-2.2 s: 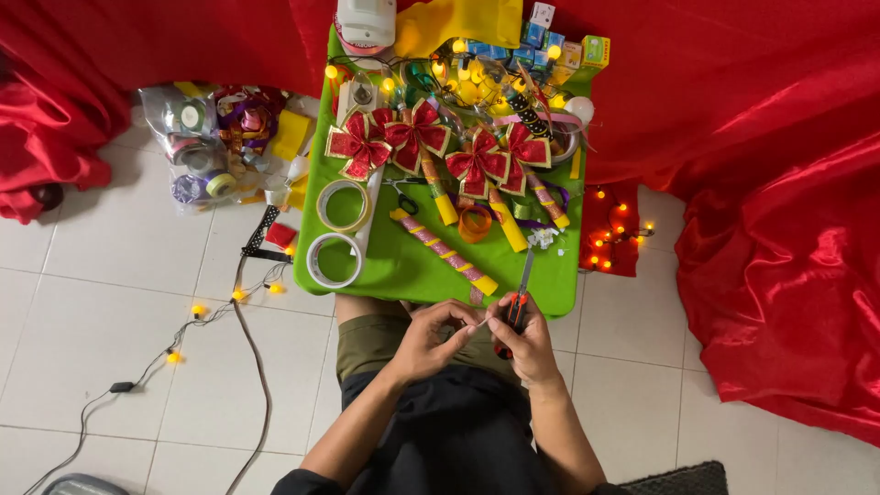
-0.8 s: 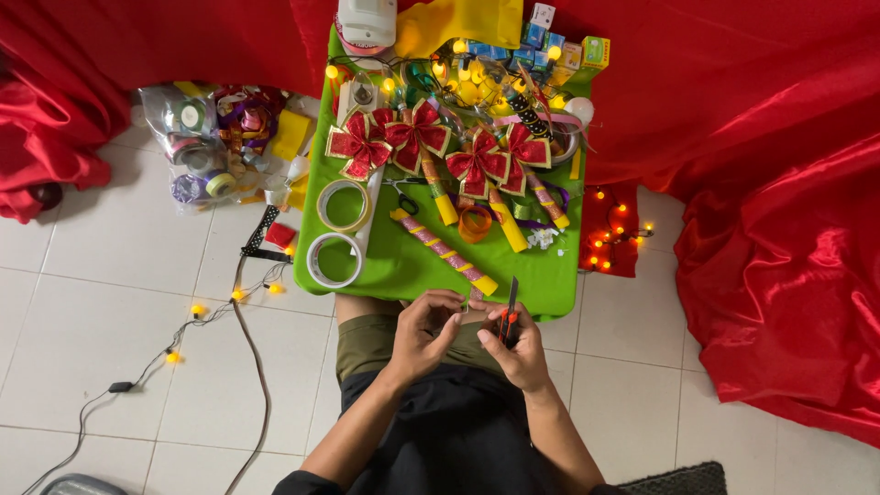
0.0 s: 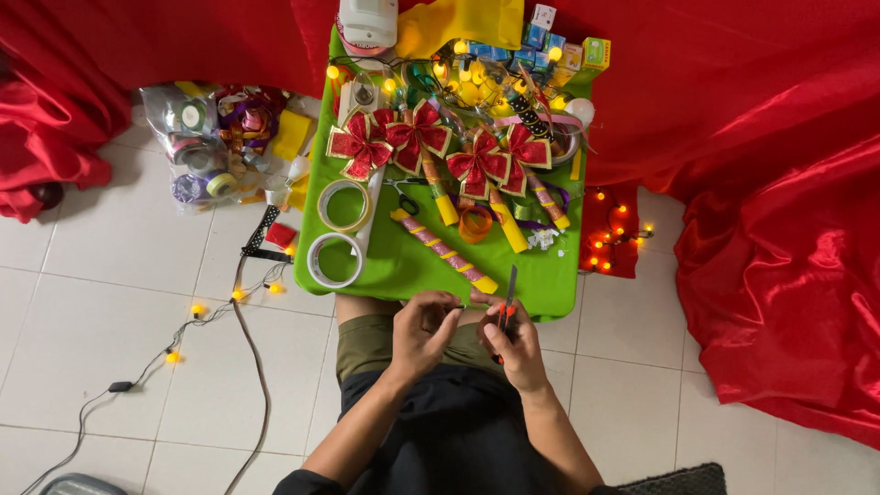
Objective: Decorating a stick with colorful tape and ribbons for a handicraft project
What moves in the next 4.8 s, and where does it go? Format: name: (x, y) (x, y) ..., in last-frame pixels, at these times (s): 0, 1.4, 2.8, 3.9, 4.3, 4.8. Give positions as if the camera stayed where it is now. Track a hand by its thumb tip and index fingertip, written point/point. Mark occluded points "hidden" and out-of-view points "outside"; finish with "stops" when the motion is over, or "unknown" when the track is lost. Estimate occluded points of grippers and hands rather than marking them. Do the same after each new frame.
red and black utility knife: (506, 316) (476, 309) (532, 281) (541, 285) stops
small piece of white tape: hidden (440, 295) (461, 294) (483, 309) (486, 304) (490, 304)
left hand: (459, 312)/(452, 303) (440, 293)/(419, 283) (435, 293)/(439, 293) (450, 299)/(460, 304) (412, 293)/(407, 279) (356, 274)/(351, 269)
right hand: (488, 324)/(489, 315) (472, 316)/(475, 296) (529, 288)/(535, 276) (487, 312)/(486, 312) (490, 308)/(490, 307) (493, 309)/(493, 305)

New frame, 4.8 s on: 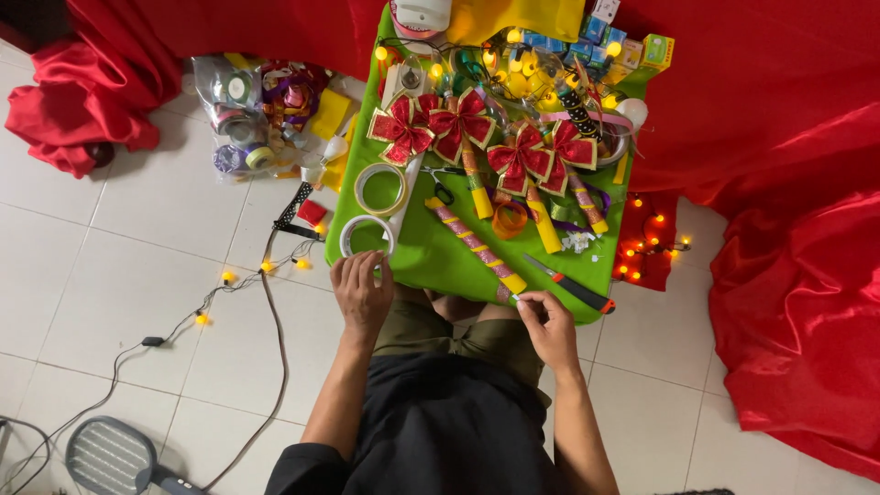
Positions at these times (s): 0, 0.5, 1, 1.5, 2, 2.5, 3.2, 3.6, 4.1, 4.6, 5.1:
left hand: (385, 257)/(381, 252) (389, 261)/(389, 256) (393, 263)/(396, 261) (398, 263)/(401, 263) (400, 264)/(402, 264) (403, 265)/(401, 264) (466, 302)/(473, 299) (481, 308)/(500, 298) stops
right hand: (519, 304)/(518, 300) (521, 307)/(521, 302) (524, 307)/(522, 303) (523, 307)/(521, 303) (524, 307)/(522, 303) (525, 308)/(523, 303) (513, 315)/(511, 305) stops

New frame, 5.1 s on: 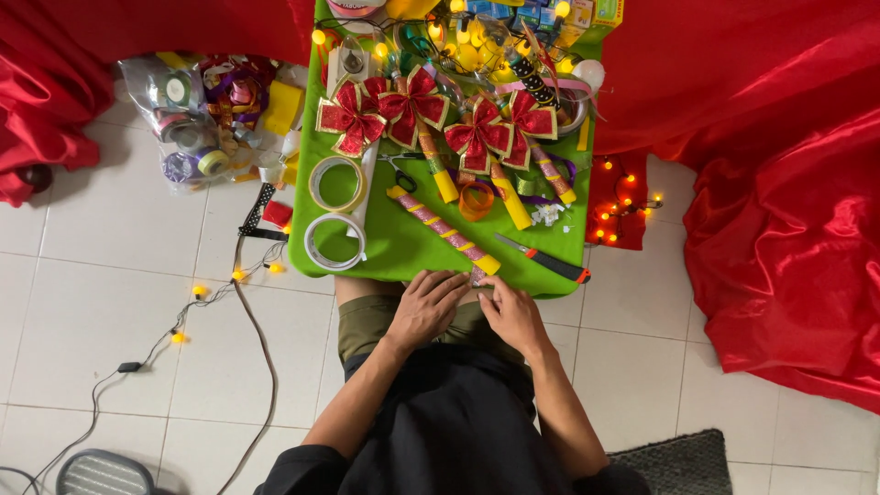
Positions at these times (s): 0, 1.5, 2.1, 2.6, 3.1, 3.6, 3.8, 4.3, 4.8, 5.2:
yellow stick wrapped in pink ribbon: (443, 230) (443, 230) (443, 230) (443, 230) (443, 230) (443, 230) (449, 226) (488, 293) (428, 331) (419, 334)
small piece of white tape: hidden hidden hidden hidden hidden (481, 277) (481, 277) (548, 269) hidden hidden
left hand: (455, 294)/(469, 286) (457, 298)/(476, 280) (461, 300)/(478, 275) (457, 297)/(479, 272) (459, 305)/(475, 271) (466, 249)/(477, 245) (469, 247)/(477, 248) (504, 302)/(512, 274) (445, 321)/(453, 304) (441, 325)/(447, 307)
right hand: (484, 300)/(480, 285) (490, 296)/(490, 275) (499, 286)/(498, 276) (497, 285)/(496, 275) (502, 283)/(498, 273) (521, 282)/(520, 273) (526, 281)/(525, 274) (534, 306)/(544, 257) (493, 293)/(482, 300) (481, 291)/(475, 306)

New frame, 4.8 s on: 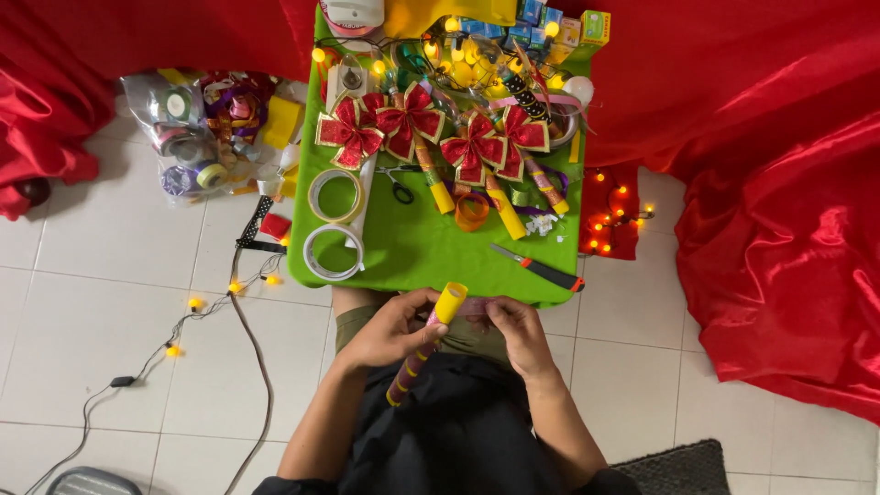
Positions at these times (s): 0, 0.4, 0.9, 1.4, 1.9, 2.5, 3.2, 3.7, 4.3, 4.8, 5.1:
yellow stick wrapped in pink ribbon: (426, 344) (420, 347) (420, 349) (418, 346) (417, 346) (414, 342) (407, 339) (415, 335) stops
left hand: (442, 334)/(450, 317) (438, 338)/(445, 320) (437, 338)/(445, 322) (436, 330)/(446, 317) (432, 326)/(441, 314) (427, 316)/(436, 305) (415, 312)/(423, 302) (453, 320)/(443, 294) (448, 313)/(437, 298) stops
right hand: (490, 306)/(479, 313) (478, 304)/(472, 319) (486, 302)/(473, 308) (484, 302)/(479, 315) (488, 295)/(471, 289) (453, 276)/(453, 270) (468, 301)/(465, 291) (463, 306)/(465, 293) (462, 307)/(467, 298) (456, 310)/(457, 305) (454, 310)/(452, 305)

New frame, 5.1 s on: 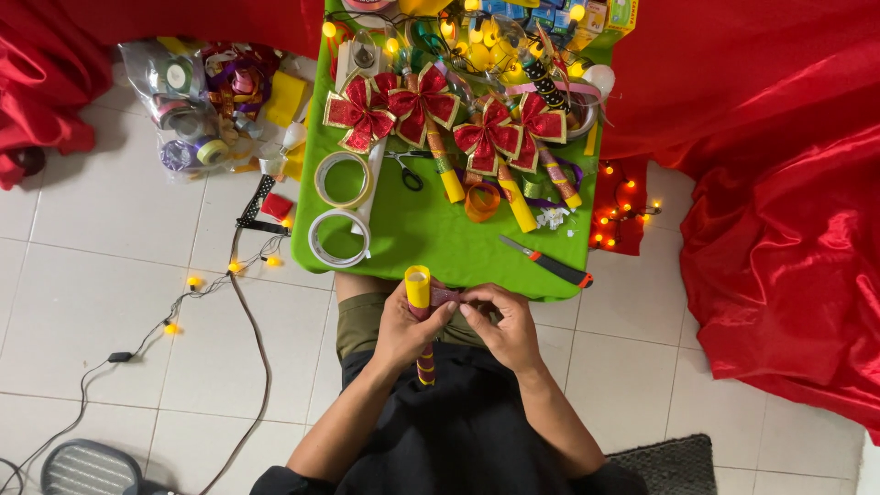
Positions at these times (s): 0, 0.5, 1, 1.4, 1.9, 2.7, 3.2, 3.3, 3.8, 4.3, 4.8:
left hand: (459, 307)/(448, 292) (464, 310)/(454, 293) (466, 311)/(456, 295) (467, 312)/(458, 297) (463, 313)/(454, 298) (462, 315)/(454, 300) (459, 312)/(451, 296) (459, 313)/(451, 296) (465, 320)/(455, 303) (478, 326)/(468, 305) (481, 318)/(468, 303)
right hand: (461, 306)/(459, 300) (466, 308)/(462, 303) (470, 304)/(464, 303) (471, 304)/(465, 302) (470, 306)/(463, 303) (471, 305)/(463, 306) (471, 305)/(462, 306) (472, 306)/(463, 307) (463, 317)/(463, 306) (473, 318)/(472, 313) (481, 312)/(480, 307)

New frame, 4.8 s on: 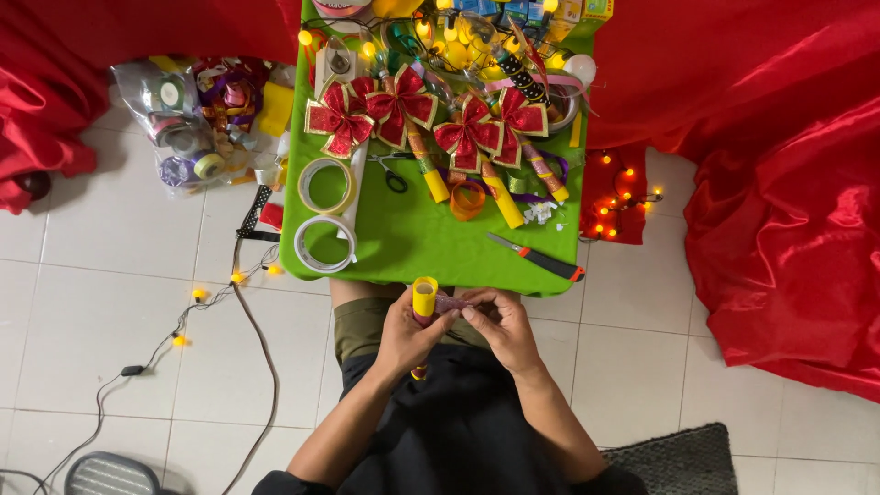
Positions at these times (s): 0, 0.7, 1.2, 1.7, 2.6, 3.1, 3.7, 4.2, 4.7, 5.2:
yellow stick wrapped in pink ribbon: (422, 329) (423, 331) (427, 334) (425, 335) (427, 336) (425, 337) (424, 336) (422, 335) (417, 333) (398, 324)
small piece of white tape: hidden hidden hidden hidden hidden hidden hidden (463, 308) (456, 306) (435, 295)
left hand: (463, 318)/(451, 304) (460, 319)/(445, 310) (462, 320)/(446, 310) (463, 320)/(448, 309) (467, 322)/(450, 311) (460, 323)/(446, 312) (460, 321)/(446, 311) (453, 322)/(438, 309) (449, 318)/(432, 305) (432, 308)/(414, 295)
right hand: (463, 312)/(463, 307) (464, 311)/(486, 310) (469, 309)/(491, 311) (470, 307)/(489, 313) (470, 307)/(485, 315) (487, 304)/(483, 289) (464, 312)/(461, 313) (475, 307)/(463, 299) (480, 306)/(472, 298) (610, 296)/(600, 295)

